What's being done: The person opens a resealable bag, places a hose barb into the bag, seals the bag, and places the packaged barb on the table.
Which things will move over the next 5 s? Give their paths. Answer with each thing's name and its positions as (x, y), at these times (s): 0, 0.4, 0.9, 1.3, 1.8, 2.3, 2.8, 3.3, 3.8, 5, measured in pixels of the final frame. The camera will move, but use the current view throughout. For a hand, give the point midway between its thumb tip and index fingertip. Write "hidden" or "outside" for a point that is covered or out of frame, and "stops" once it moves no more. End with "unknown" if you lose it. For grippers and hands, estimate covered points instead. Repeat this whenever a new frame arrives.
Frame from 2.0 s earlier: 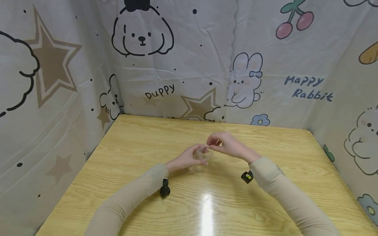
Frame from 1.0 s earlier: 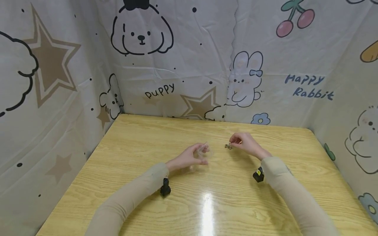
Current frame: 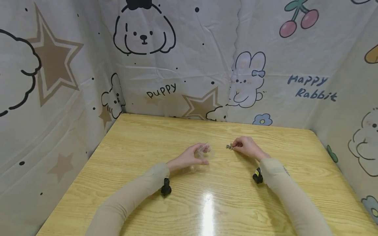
small metal hose barb: (232, 148) (234, 148) (228, 144) (214, 144) (205, 150) hidden hidden hidden hidden hidden
right hand: (231, 147) (233, 148) (227, 144) (215, 145) (207, 147) (216, 140) (227, 138) (230, 143) (230, 144) (225, 142)

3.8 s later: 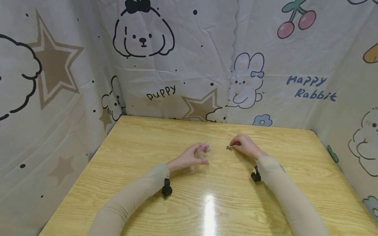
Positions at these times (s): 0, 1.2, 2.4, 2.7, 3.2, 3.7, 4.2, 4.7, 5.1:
small metal hose barb: (231, 146) (225, 143) (209, 147) hidden hidden hidden hidden hidden hidden
right hand: (230, 145) (224, 143) (209, 145) (215, 142) (227, 142) (230, 148) stops

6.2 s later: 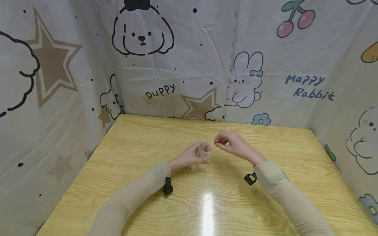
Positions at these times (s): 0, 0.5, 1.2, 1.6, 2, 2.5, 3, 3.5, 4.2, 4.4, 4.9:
small metal hose barb: (214, 144) (206, 150) hidden hidden hidden hidden hidden hidden hidden hidden hidden
small metal hose barb: (229, 146) (229, 146) (229, 146) (229, 146) (229, 146) (229, 146) (229, 147) (231, 147) (218, 141) (211, 142) (209, 145)
right hand: (214, 144) (207, 146) (220, 139) (227, 142) (229, 145) (228, 146) (229, 147) (230, 148) (218, 141) (212, 143) (210, 144)

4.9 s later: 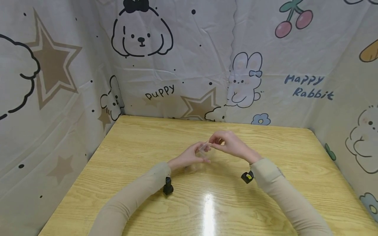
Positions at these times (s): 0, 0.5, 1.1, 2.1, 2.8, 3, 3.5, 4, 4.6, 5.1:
small metal hose barb: (228, 148) (228, 148) (228, 147) (229, 147) (227, 146) (223, 142) (207, 145) hidden hidden hidden
right hand: (210, 144) (220, 139) (227, 147) (229, 147) (227, 147) (223, 142) (209, 144) (210, 141) (227, 140) (225, 144)

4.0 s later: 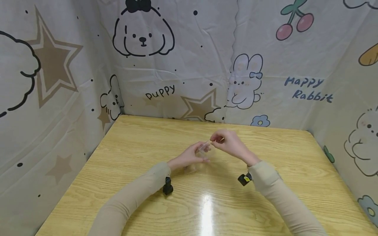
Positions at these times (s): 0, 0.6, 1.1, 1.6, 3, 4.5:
small metal hose barb: (226, 146) (226, 146) (226, 147) (226, 147) (211, 143) hidden
right hand: (211, 142) (227, 141) (225, 145) (224, 146) (211, 143) (224, 147)

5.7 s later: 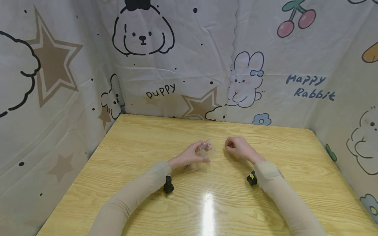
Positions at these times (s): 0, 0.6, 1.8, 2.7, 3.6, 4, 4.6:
small metal hose barb: (226, 146) (217, 141) (206, 148) hidden hidden hidden hidden
right hand: (225, 147) (217, 141) (207, 145) (213, 142) (209, 141) (208, 137) (211, 140)

